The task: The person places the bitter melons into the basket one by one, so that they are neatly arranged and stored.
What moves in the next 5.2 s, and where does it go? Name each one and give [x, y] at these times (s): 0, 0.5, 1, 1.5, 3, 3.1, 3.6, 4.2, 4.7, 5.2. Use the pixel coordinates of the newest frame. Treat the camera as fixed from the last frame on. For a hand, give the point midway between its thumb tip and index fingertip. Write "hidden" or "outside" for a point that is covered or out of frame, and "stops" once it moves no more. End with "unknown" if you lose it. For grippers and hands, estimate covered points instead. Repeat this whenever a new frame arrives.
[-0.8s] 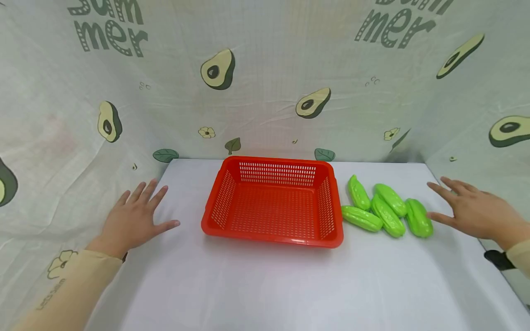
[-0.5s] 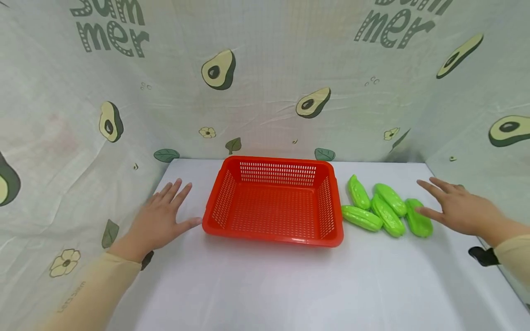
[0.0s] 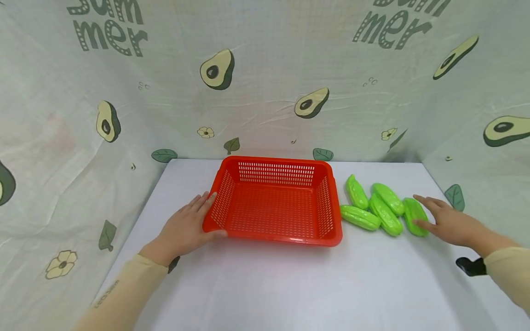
green bitter melon: [416, 217] [416, 217] [423, 217] [408, 182] [250, 192] [249, 194] [247, 197] [245, 197] [239, 200] [237, 201]
right hand: [420, 211] [416, 216] [422, 215] [406, 183] [245, 192] [243, 193] [241, 195] [239, 195] [234, 198] [232, 199]

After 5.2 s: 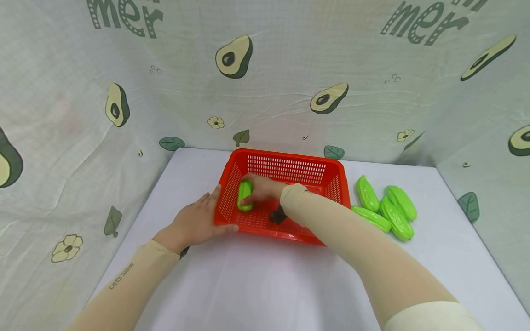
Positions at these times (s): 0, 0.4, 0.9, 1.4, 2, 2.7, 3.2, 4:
green bitter melon: [402, 202] [402, 202] [402, 202] [402, 202] [402, 202] [404, 204] [415, 198] [401, 164]
right hand: [240, 193] [241, 190] [296, 170] [395, 177] [406, 196] [402, 201] [414, 197] [398, 164]

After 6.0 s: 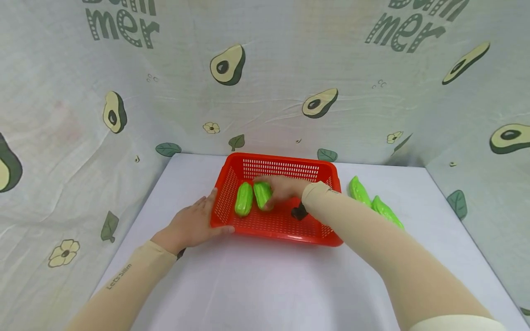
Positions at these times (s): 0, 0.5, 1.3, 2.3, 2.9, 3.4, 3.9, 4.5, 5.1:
green bitter melon: [388, 213] [388, 213] [388, 213] [388, 213] [389, 218] [391, 217] [392, 218] [397, 211] [398, 193]
right hand: [259, 196] [254, 200] [253, 199] [371, 180] [385, 216] [387, 221] [389, 222] [396, 212] [395, 194]

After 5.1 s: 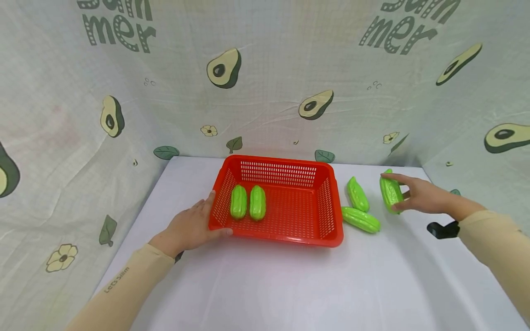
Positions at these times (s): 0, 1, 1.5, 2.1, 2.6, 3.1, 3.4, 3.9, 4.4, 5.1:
green bitter melon: [392, 192] [351, 169] [309, 171] [283, 186] [276, 194] [274, 201] [271, 202] stops
right hand: [391, 194] [350, 170] [306, 171] [279, 187] [271, 195] [268, 202] [265, 203] stops

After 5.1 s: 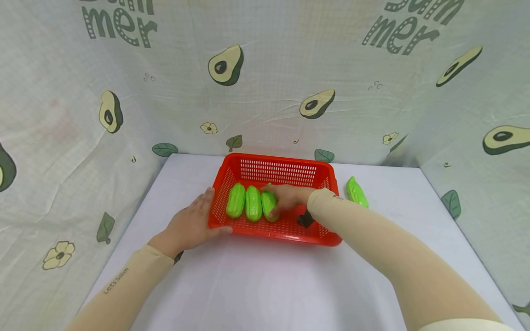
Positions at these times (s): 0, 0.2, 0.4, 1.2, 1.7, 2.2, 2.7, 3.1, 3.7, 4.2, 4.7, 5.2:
green bitter melon: [357, 193] [357, 193] [357, 193] [357, 193] [357, 193] [357, 193] [358, 194] [359, 193] [365, 190] [368, 189] [371, 184] [370, 167]
right hand: [264, 205] [264, 205] [263, 205] [306, 157] [360, 171] [357, 188] [355, 193] [355, 194] [361, 190] [363, 190] [366, 186] [366, 168]

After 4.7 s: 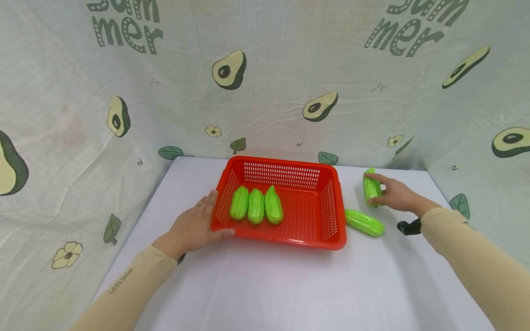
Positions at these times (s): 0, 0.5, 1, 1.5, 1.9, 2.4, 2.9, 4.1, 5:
green bitter melon: [373, 188] [371, 170] [343, 164] [313, 173] [292, 186] [288, 198] [287, 204] stops
right hand: [371, 189] [370, 172] [343, 167] [310, 176] [288, 189] [284, 202] [283, 206] [281, 209] [304, 174]

